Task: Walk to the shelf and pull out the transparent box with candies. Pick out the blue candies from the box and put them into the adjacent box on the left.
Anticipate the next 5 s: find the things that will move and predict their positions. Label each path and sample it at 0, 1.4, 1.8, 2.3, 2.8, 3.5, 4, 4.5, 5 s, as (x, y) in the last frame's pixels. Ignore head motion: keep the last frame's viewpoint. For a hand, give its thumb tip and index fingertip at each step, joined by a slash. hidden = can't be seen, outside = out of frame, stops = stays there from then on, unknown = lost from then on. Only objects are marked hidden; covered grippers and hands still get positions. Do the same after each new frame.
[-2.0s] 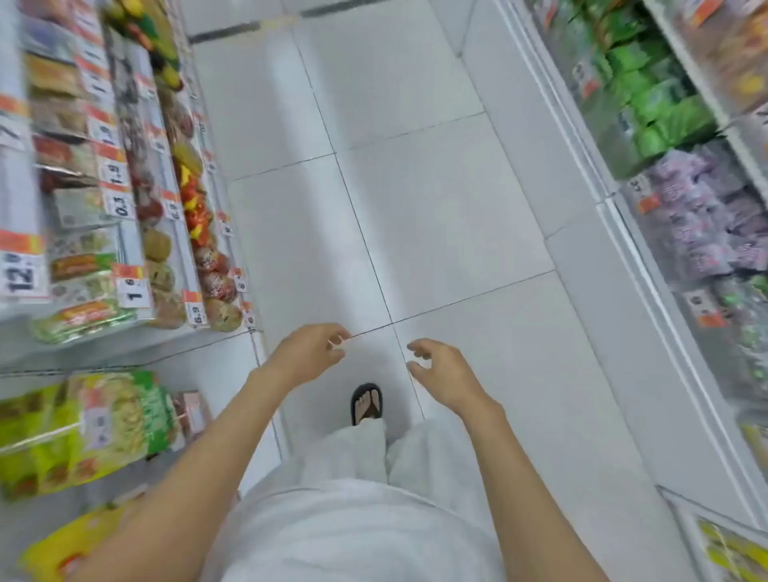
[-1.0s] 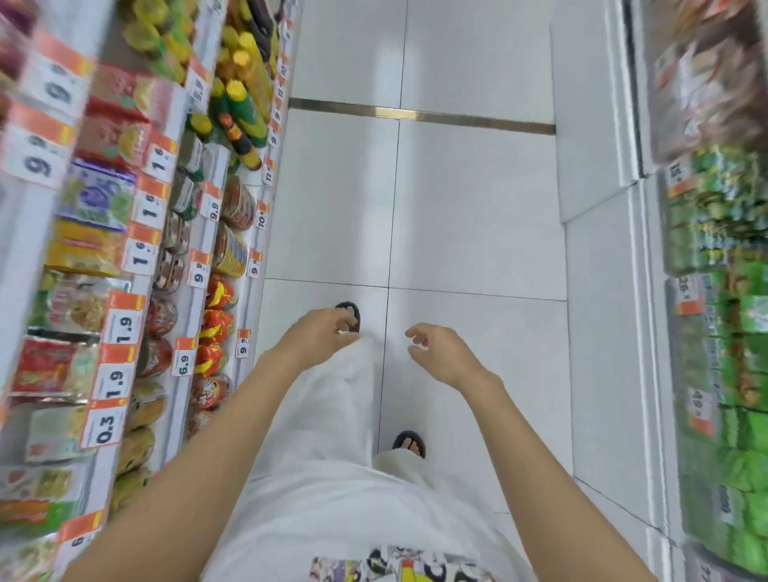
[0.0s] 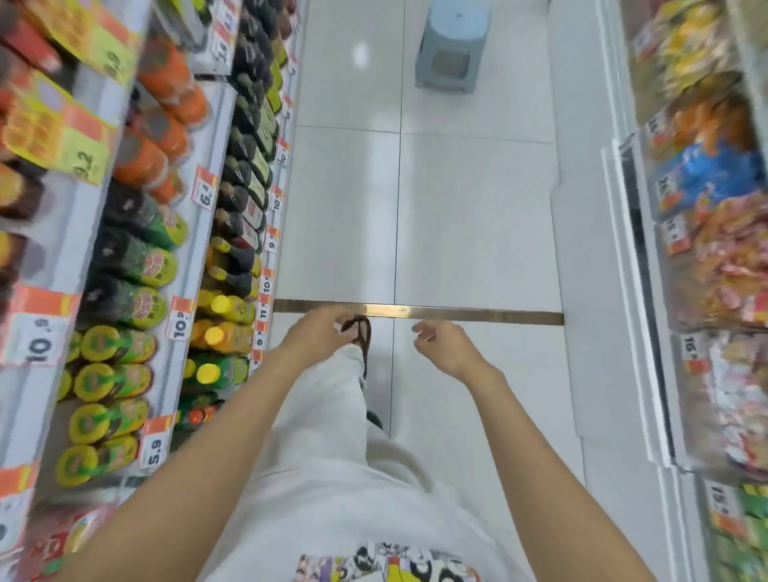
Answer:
left hand: (355, 334)/(351, 321) outside outside outside outside outside outside outside outside
right hand: (418, 341)/(413, 333) outside outside outside outside outside outside outside outside

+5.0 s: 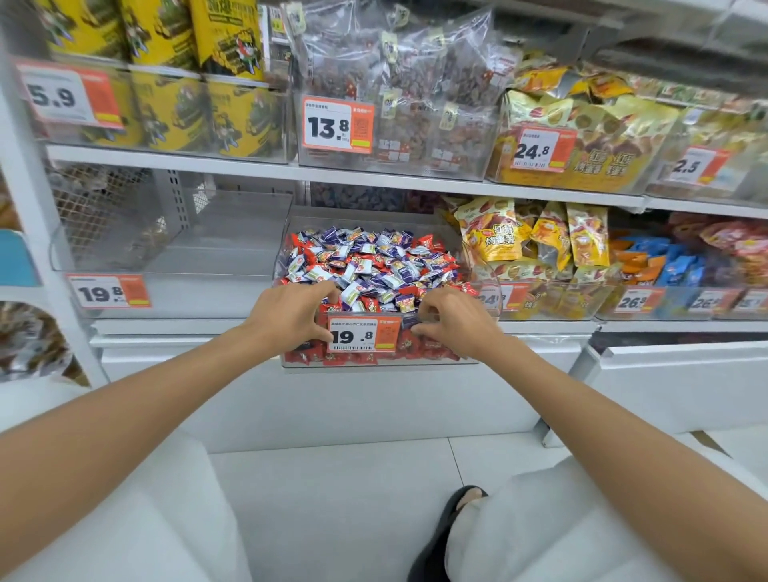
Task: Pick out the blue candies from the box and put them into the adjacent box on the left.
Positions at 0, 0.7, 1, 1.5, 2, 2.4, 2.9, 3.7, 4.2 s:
handful of blue candies: hidden hidden hidden hidden hidden (335, 222) (344, 227) (338, 222) (340, 246)
left hand: (339, 332)/(334, 297) (342, 329)/(347, 257) (331, 336)/(348, 260) (349, 247)/(348, 215) (374, 242)/(384, 237) (330, 228)/(349, 228) (368, 255)/(365, 230) (352, 244)/(361, 224) (357, 263)/(353, 263)
right hand: (412, 328)/(428, 322) (410, 286)/(414, 245) (428, 336)/(415, 277) (404, 243)/(408, 230) (410, 247)/(412, 249) (418, 239)/(413, 236) (399, 226)/(390, 214) (415, 235)/(409, 225) (416, 251)/(413, 243)

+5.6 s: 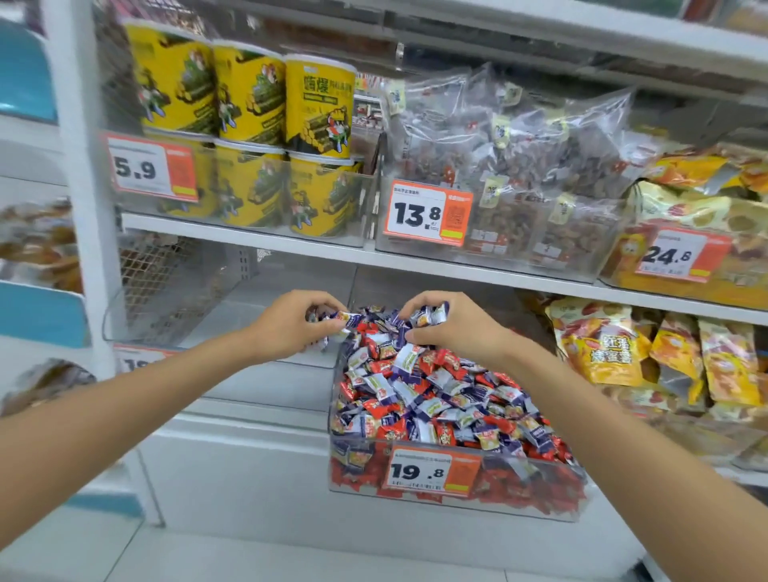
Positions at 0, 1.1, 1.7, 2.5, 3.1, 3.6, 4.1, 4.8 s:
handful of blue candies: (326, 317) (264, 348) stops
handful of blue candies: (427, 316) (302, 336) stops
handful of blue candies: hidden hidden (434, 388) (456, 356) (491, 361) (478, 394) (465, 351) (450, 332)
handful of blue candies: hidden hidden (469, 389) (550, 355) (544, 373) (542, 375) (539, 382) (542, 345)
left hand: (344, 323)/(346, 318) (325, 325)/(327, 321) (432, 421)/(433, 383) (433, 360)/(438, 357) (460, 365)/(478, 354) (475, 423)/(491, 380) (469, 368)/(452, 351) (459, 338)/(461, 350)
right hand: (404, 335)/(402, 323) (421, 334)/(409, 331) (444, 416)/(449, 392) (532, 360)/(525, 356) (525, 377)/(520, 366) (522, 384)/(511, 377) (512, 397)/(513, 380) (515, 350)/(512, 347)

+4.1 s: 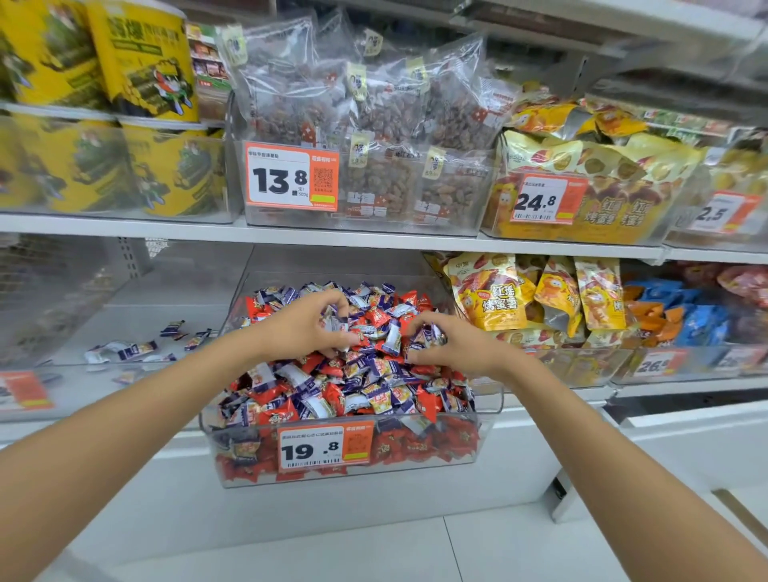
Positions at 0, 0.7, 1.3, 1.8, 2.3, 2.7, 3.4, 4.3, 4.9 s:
handful of blue candies: (335, 319) (318, 304) (312, 303) (304, 299) (281, 304) (275, 298) (64, 319) (59, 348) (59, 348)
handful of blue candies: (426, 338) (425, 303) (413, 307) (358, 301) (352, 302) (365, 291) (148, 291) (125, 338) (125, 338)
left hand: (359, 336)/(342, 322) (347, 307)/(351, 319) (334, 312)/(327, 288) (326, 311)/(318, 302) (310, 319)/(302, 308) (305, 310)/(291, 303) (98, 324)/(71, 322) (258, 309)/(272, 299) (308, 319)/(309, 304)
right hand: (405, 357)/(407, 341) (403, 311)/(402, 309) (395, 324)/(397, 317) (348, 316)/(337, 289) (338, 322)/(341, 303) (350, 313)/(339, 291) (135, 314)/(133, 296) (381, 324)/(366, 317) (365, 300)/(348, 295)

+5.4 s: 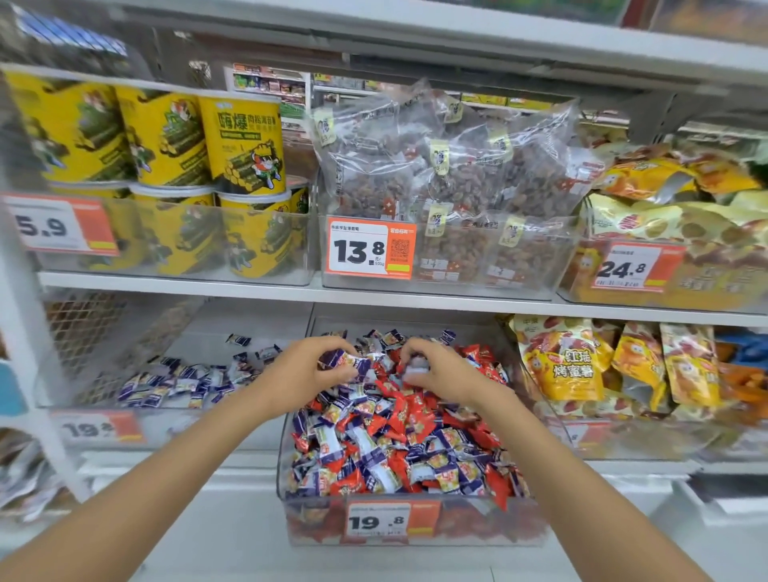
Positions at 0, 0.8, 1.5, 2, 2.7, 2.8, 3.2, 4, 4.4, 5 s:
handful of blue candies: (343, 361) (350, 362) (362, 383) (366, 406) (368, 387) (366, 386) (370, 399) (357, 380) (333, 373) (273, 366)
handful of blue candies: (415, 365) (469, 386) (484, 379) (465, 409) (483, 400) (487, 393) (425, 412) (433, 401) (438, 368) (384, 363)
red wrapped candy: hidden hidden hidden hidden hidden hidden (436, 405) (447, 396) (455, 371) (403, 364)
left hand: (360, 370)/(363, 354) (362, 361)/(375, 353) (374, 379)/(358, 380) (380, 424)/(377, 407) (374, 388)/(374, 392) (371, 379)/(366, 387) (381, 416)/(383, 381) (369, 382)/(378, 366) (354, 377)/(363, 357) (303, 368)/(313, 348)
right hand: (404, 380)/(403, 370) (463, 388)/(437, 372) (465, 378)/(451, 368) (445, 427)/(442, 401) (462, 411)/(462, 401) (469, 398)/(459, 383) (418, 435)/(422, 409) (420, 415)/(425, 405) (424, 381)/(423, 366) (369, 372)/(370, 346)

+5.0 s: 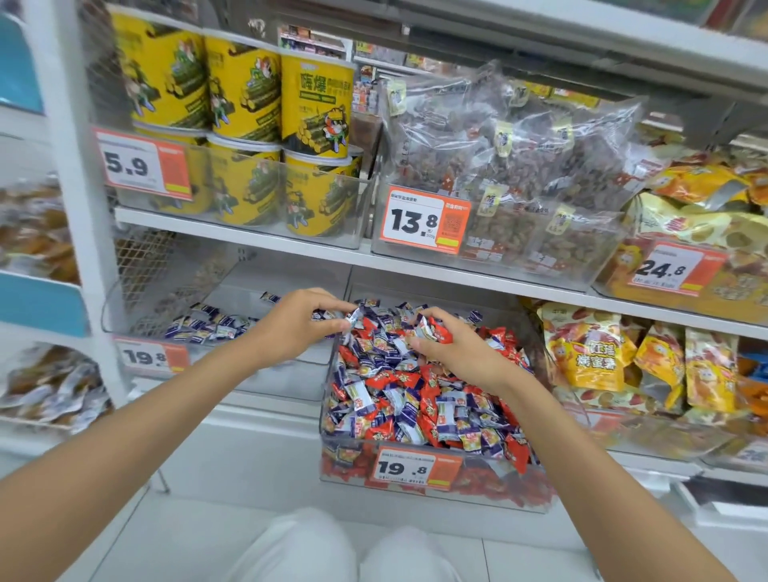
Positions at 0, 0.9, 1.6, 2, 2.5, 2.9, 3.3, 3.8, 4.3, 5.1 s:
handful of blue candies: (332, 316) (203, 311) (203, 320) (208, 320) (230, 334) stops
handful of blue candies: (425, 330) (268, 304) (266, 337) stops
red wrapped candy: (442, 332) (281, 300) (249, 375) (256, 378) (339, 305) (512, 357) hidden hidden hidden hidden
handful of blue candies: hidden hidden hidden hidden hidden hidden hidden (409, 371) (404, 351) (401, 383)
handful of blue candies: hidden hidden hidden hidden hidden hidden hidden (461, 407) (497, 348) (458, 409)
left hand: (350, 325)/(360, 308) (227, 323)/(233, 307) (225, 327)/(228, 317) (227, 328)/(232, 321) (249, 328)/(254, 322) (388, 352)/(389, 345) (437, 384)/(431, 359) (428, 411)/(429, 354) (414, 374)/(423, 351) (412, 415)/(408, 390)
right hand: (410, 337)/(410, 314) (258, 306)/(279, 321) (282, 339)/(270, 336) (265, 377)/(254, 384) (342, 313)/(328, 304) (511, 370)/(499, 347) (455, 373)/(452, 356) (446, 434)/(438, 389) (483, 361)/(488, 366) (443, 435)/(440, 399)

